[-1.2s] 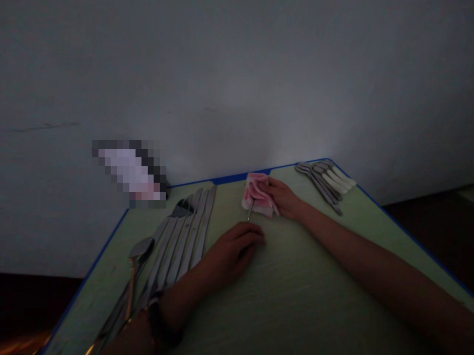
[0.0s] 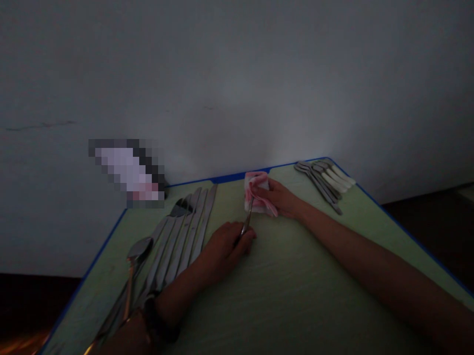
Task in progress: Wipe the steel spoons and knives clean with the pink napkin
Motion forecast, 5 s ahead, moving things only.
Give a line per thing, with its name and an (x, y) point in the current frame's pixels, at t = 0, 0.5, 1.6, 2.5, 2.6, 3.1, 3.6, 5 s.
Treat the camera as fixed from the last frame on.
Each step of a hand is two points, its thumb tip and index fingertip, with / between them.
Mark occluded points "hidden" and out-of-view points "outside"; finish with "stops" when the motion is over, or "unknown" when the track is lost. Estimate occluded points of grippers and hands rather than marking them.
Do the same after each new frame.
small steel spoon: (250, 213) (249, 213) (244, 208) (242, 202) (243, 200) (245, 201) (243, 199) (242, 198)
left hand: (253, 234)/(248, 250) (252, 234)/(249, 248) (245, 217)/(244, 241) (241, 210)/(246, 226) (241, 210)/(244, 227) (243, 211)/(247, 224) (240, 210)/(246, 221) (239, 210)/(243, 224)
right hand: (254, 190)/(251, 188) (256, 180)/(251, 191) (253, 188)/(250, 183) (260, 171)/(247, 176) (262, 172)/(248, 176) (263, 173)/(247, 178) (266, 174)/(253, 176) (261, 179)/(252, 178)

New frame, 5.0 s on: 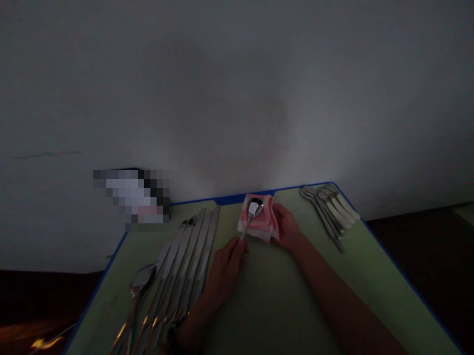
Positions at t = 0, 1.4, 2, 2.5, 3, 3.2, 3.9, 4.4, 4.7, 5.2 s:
small steel spoon: (247, 227) (249, 227) (246, 226) (248, 225) (251, 229) (244, 226) (251, 229) (245, 226) (250, 229) (255, 236)
left hand: (244, 241)/(247, 255) (245, 240)/(246, 256) (244, 240)/(244, 259) (244, 241)/(249, 253) (246, 241)/(253, 252) (241, 238)/(245, 255) (246, 242)/(252, 250) (247, 243)/(243, 228) (250, 246)/(249, 233) (263, 271)/(265, 255)
right hand: (267, 206)/(259, 206) (268, 202)/(258, 203) (267, 201)/(255, 204) (272, 197)/(258, 199) stops

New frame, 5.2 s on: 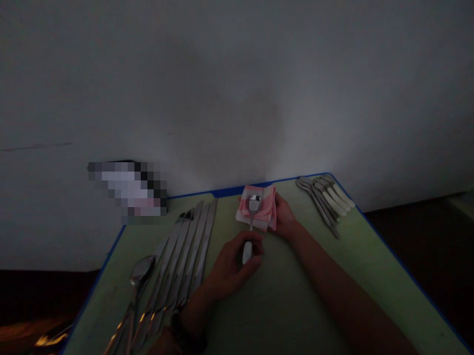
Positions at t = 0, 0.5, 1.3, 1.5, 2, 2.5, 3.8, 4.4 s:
small steel spoon: (251, 226) (256, 225) (256, 218) (255, 217) (255, 218) (248, 218) (251, 226) (250, 227)
left hand: (259, 258)/(261, 244) (262, 262)/(266, 238) (254, 242)/(256, 232) (255, 240)/(252, 229) (252, 237)/(248, 233) (249, 236)/(247, 229) (252, 247)/(261, 251) (252, 249)/(261, 252)
right hand: (269, 189)/(250, 194) (269, 189)/(250, 195) (269, 188)/(252, 190) (269, 188)/(250, 191) (269, 187)/(250, 191) (267, 189)/(250, 194) (257, 195)/(247, 201) (256, 204)/(249, 199)

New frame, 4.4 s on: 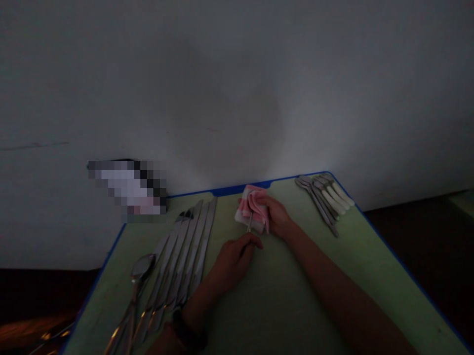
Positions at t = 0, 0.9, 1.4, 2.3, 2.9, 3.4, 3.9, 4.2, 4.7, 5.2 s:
right hand: (256, 202)/(249, 197) (270, 186)/(252, 188) (269, 187)/(251, 189) (268, 186)/(250, 189) (267, 186)/(250, 189) (267, 188)/(250, 189) (267, 187)/(250, 189) (266, 188)/(249, 190) (266, 187)/(249, 190) (270, 186)/(251, 189)

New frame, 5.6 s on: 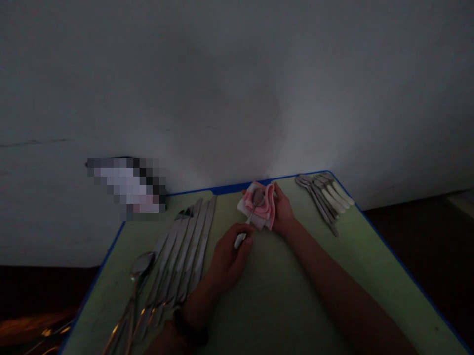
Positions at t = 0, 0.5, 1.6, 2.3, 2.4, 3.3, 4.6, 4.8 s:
pink and white napkin: (258, 205) (255, 206) (252, 209) (253, 210) (252, 211) (249, 205) (237, 200) (235, 201)
small steel spoon: (249, 219) (252, 221) (252, 224) (249, 222) (249, 223) (237, 213) stops
left hand: (249, 239)/(253, 234) (252, 243)/(259, 237) (255, 241)/(261, 239) (251, 234)/(246, 214) (251, 233)/(247, 214) (234, 219)/(237, 213) (238, 221)/(236, 207) (240, 221)/(237, 208)
right hand: (272, 183)/(254, 187) (256, 193)/(252, 194) (252, 201)/(247, 197) (266, 185)/(249, 193) (261, 188)/(248, 194) (256, 196)/(250, 188) (250, 200)/(246, 196) (250, 200)/(247, 199)

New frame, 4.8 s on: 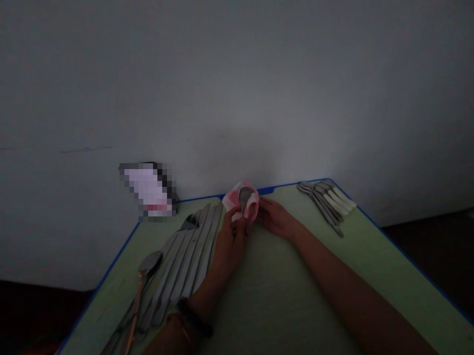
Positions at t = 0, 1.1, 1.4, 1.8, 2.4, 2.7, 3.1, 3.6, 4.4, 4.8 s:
left hand: (246, 219)/(243, 209) (249, 222)/(245, 209) (248, 220)/(246, 210) (252, 224)/(248, 209) (244, 221)/(241, 208) (248, 223)/(246, 209) (254, 224)/(250, 211) (251, 224)/(247, 209) (248, 222)/(243, 209) (246, 221)/(243, 213)
right hand: (256, 200)/(252, 200) (255, 207)/(252, 201) (255, 203)/(251, 200) (257, 197)/(255, 196) (266, 188)/(252, 192) (261, 190)/(249, 192) (258, 195)/(253, 198) (267, 188)/(252, 194) (256, 208)/(251, 201) (270, 189)/(258, 193)

